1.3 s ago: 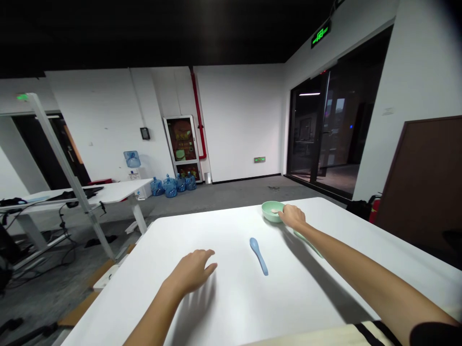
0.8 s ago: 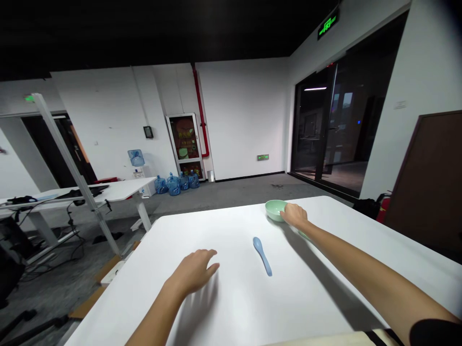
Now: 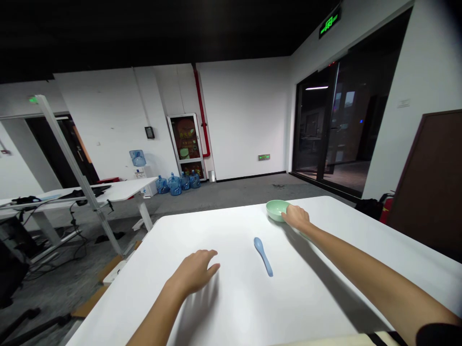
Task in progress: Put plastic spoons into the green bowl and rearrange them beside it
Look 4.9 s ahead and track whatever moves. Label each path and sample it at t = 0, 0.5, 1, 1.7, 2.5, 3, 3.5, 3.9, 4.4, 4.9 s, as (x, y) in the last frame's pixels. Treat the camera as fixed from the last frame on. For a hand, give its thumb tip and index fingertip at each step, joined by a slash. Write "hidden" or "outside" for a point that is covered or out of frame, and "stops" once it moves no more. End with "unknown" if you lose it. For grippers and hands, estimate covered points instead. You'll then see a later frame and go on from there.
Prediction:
beige plastic spoon: (282, 213) (286, 215) (286, 215) (286, 215) (286, 215) (282, 213) (281, 210) (287, 230) (293, 239) (324, 234)
right hand: (283, 213)/(289, 216) (289, 214)/(295, 216) (297, 243)/(297, 232) (299, 242)/(299, 233) (284, 210)/(289, 211) (283, 214)/(287, 212) (287, 213)/(291, 215) (292, 238)/(300, 245) (299, 248)/(304, 249) (329, 246)/(328, 244)

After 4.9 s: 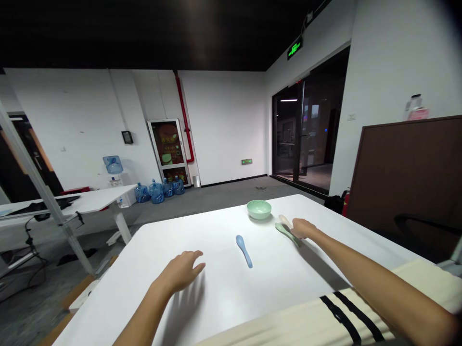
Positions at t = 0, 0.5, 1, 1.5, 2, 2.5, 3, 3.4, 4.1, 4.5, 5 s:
green plastic spoon: (288, 234) (288, 234) (288, 234) (283, 231) (269, 238) (268, 239) (270, 242) stops
right hand: (296, 235)/(296, 234) (301, 240)/(299, 236) (292, 231)/(294, 230) (287, 237)/(284, 229) (272, 245)/(275, 244) (269, 242)/(276, 242) (269, 220)/(271, 214) (273, 243)/(273, 227) (283, 224)/(288, 227) (294, 237)/(300, 233) (299, 238)/(299, 236)

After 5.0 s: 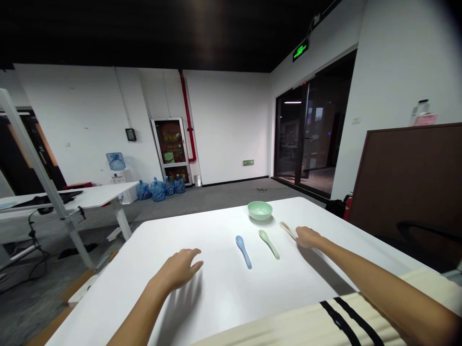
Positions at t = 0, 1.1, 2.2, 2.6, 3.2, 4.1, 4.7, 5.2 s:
beige plastic spoon: (289, 231) (266, 204) (260, 212) stops
right hand: (299, 240)/(299, 238) (272, 210)/(276, 212) (262, 212)/(267, 215) (275, 224)/(278, 218) (278, 235)/(280, 227) (279, 236)/(281, 227) (273, 224)/(276, 223) (260, 210)/(266, 212)

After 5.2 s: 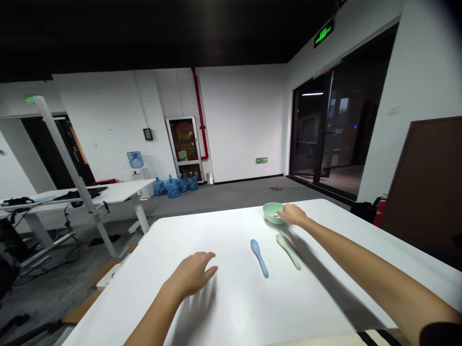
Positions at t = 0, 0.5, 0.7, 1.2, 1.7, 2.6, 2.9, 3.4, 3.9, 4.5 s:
beige plastic spoon: (278, 216) (276, 216) (275, 211) (273, 241) (270, 250) (272, 261) (273, 264) (273, 283) stops
blue plastic spoon: (260, 258) (260, 258) (260, 258) (260, 258) (260, 258) (260, 258) (260, 258) (259, 257) (253, 255) (288, 233)
right hand: (279, 213)/(285, 215) (276, 215)/(282, 217) (278, 213)/(283, 217) (276, 245)/(282, 254) (275, 255)/(281, 264) (274, 266)/(280, 268) (272, 262)/(279, 265) (260, 260)/(265, 256) (259, 264)/(263, 262) (295, 244)/(303, 249)

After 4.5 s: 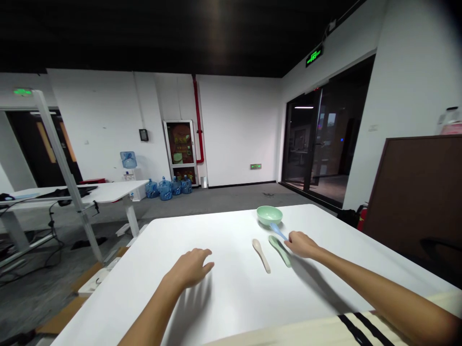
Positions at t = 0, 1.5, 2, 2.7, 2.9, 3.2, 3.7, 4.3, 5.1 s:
blue plastic spoon: (280, 233) (296, 242) (300, 245) (296, 241) stops
right hand: (286, 242)/(292, 247) (305, 252)/(306, 252) (297, 242)/(303, 245) (282, 235)/(282, 227) (282, 237)/(283, 231) (282, 237)/(284, 232) (282, 238)/(284, 234) stops

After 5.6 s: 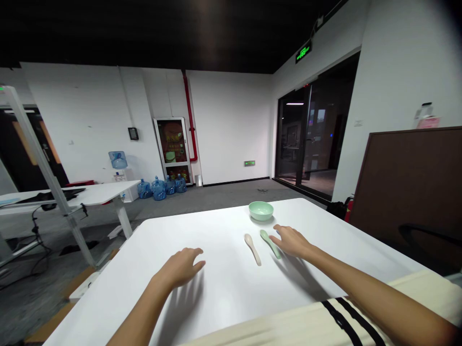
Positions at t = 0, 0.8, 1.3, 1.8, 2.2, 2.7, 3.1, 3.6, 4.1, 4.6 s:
beige plastic spoon: (253, 248) (253, 248) (250, 247) (247, 244) (258, 213) (264, 213) stops
right hand: (271, 235)/(274, 231) (266, 234)/(269, 231) (251, 252)/(260, 252) (253, 252)/(258, 254) (263, 219)/(267, 223) (266, 214)/(270, 217) (266, 215)/(269, 218) (265, 214)/(269, 217) (265, 215)/(274, 218) (268, 232)/(269, 217)

